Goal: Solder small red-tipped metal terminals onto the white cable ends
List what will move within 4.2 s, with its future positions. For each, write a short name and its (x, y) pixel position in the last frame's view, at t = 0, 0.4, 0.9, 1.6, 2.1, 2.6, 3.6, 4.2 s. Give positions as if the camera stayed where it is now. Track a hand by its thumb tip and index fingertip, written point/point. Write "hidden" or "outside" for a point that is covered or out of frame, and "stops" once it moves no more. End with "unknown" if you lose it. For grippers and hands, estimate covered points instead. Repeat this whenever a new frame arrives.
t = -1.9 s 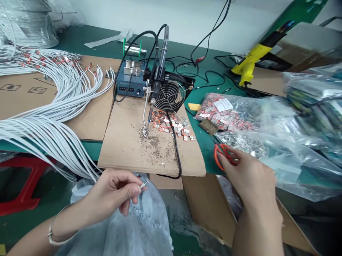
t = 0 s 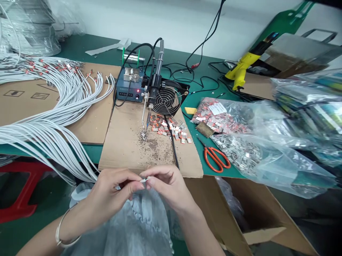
orange-handled scissors: (213, 156) (213, 156) (213, 156) (213, 156) (211, 155) (198, 203) (172, 204) (211, 152)
white cable: (143, 181) (144, 182) (144, 184) (143, 179) (138, 175) (141, 177) (145, 181) (140, 163)
left hand: (142, 182)/(144, 190) (146, 186)/(146, 192) (145, 189)/(144, 195) (144, 180)/(136, 184) (141, 177)/(141, 175) (141, 178)/(146, 175) (146, 185)/(149, 182) (143, 165)/(142, 167)
right hand: (145, 181)/(140, 181) (146, 179)/(149, 189) (145, 184)/(145, 182) (167, 158)/(171, 173) (213, 156)/(219, 161) (192, 201)/(185, 178) (174, 210)/(163, 199) (213, 148)/(211, 146)

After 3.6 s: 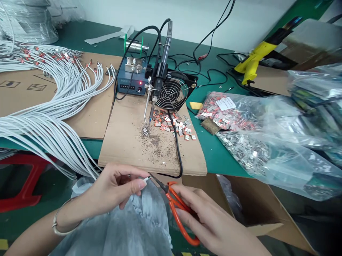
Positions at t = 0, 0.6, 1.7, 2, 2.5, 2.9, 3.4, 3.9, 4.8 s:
orange-handled scissors: (174, 203) (216, 149) (214, 146) stops
white cable: (146, 179) (141, 160) (119, 140) stops
left hand: (147, 183)/(151, 179) (144, 162)/(143, 164) (147, 130)/(147, 134) (147, 130)/(147, 134) (148, 128)/(144, 133) (148, 127)/(145, 131) (148, 128)/(146, 131) stops
right hand: (176, 209)/(165, 197) (218, 145)/(217, 142) (153, 129)/(153, 129) (151, 126)/(151, 128) (150, 127)/(152, 127) (151, 126)/(152, 126) (153, 124)/(152, 125) (152, 123)/(152, 125) (151, 126)/(151, 125)

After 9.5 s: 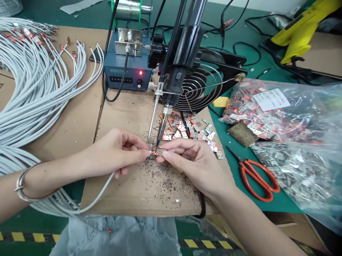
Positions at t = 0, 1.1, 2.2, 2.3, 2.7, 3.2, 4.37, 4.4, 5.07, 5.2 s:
white cable: (112, 176) (110, 178) (111, 182) (111, 182) (109, 188) (107, 191) (110, 179) (109, 179) (108, 182) (109, 182)
red-tipped metal terminal: (159, 152) (158, 153) (156, 156) (156, 156) (157, 167) (156, 175) (156, 152) stops
left hand: (151, 154)/(150, 159) (150, 156)/(142, 160) (152, 159)/(143, 163) (152, 160)/(144, 164) (154, 167)/(148, 173) (155, 174)/(147, 182) (148, 155)/(142, 160) (148, 154)/(142, 160) (146, 158)/(141, 164) (147, 158)/(142, 163)
right hand: (159, 153)/(159, 148) (157, 153)/(156, 150) (156, 155)/(154, 155) (156, 155)/(153, 158) (163, 165)/(148, 164) (161, 172)/(151, 175) (157, 156)/(156, 149) (157, 156)/(156, 149) (153, 156)/(152, 152) (152, 156)/(152, 153)

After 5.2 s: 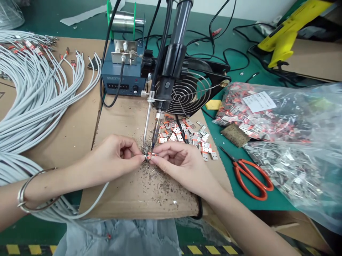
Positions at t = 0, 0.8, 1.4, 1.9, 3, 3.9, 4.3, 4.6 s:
white cable: (107, 186) (107, 185) (105, 184) (105, 183) (105, 188) (105, 188) (107, 187) (115, 188)
red-tipped metal terminal: (152, 155) (154, 156) (155, 156) (154, 155) (153, 157) (155, 157) (153, 157) (155, 166)
left hand: (143, 160)/(139, 166) (146, 159)/(141, 165) (146, 158)/(141, 164) (146, 158)/(140, 164) (144, 160)/(140, 166) (145, 159)/(141, 165) (144, 161)/(139, 167) (150, 174)/(141, 177)
right hand: (148, 159)/(148, 155) (154, 158)/(154, 153) (155, 157)/(154, 153) (154, 156)/(153, 152) (154, 160)/(156, 156) (154, 159)/(156, 156) (151, 162)/(154, 157) (155, 170)/(156, 167)

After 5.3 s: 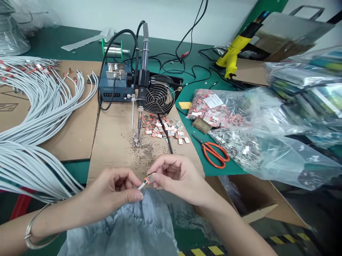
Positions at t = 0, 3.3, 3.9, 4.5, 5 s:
white cable: hidden (187, 195) (149, 221) (143, 206) (142, 202)
left hand: (147, 194)/(140, 194) (167, 205)/(171, 227) (152, 223)/(147, 227) (141, 210)/(138, 219) (142, 207)/(139, 217)
right hand: (148, 180)/(150, 177) (210, 201)/(200, 199) (151, 218)/(154, 223) (143, 207)/(145, 211) (145, 203)/(145, 217)

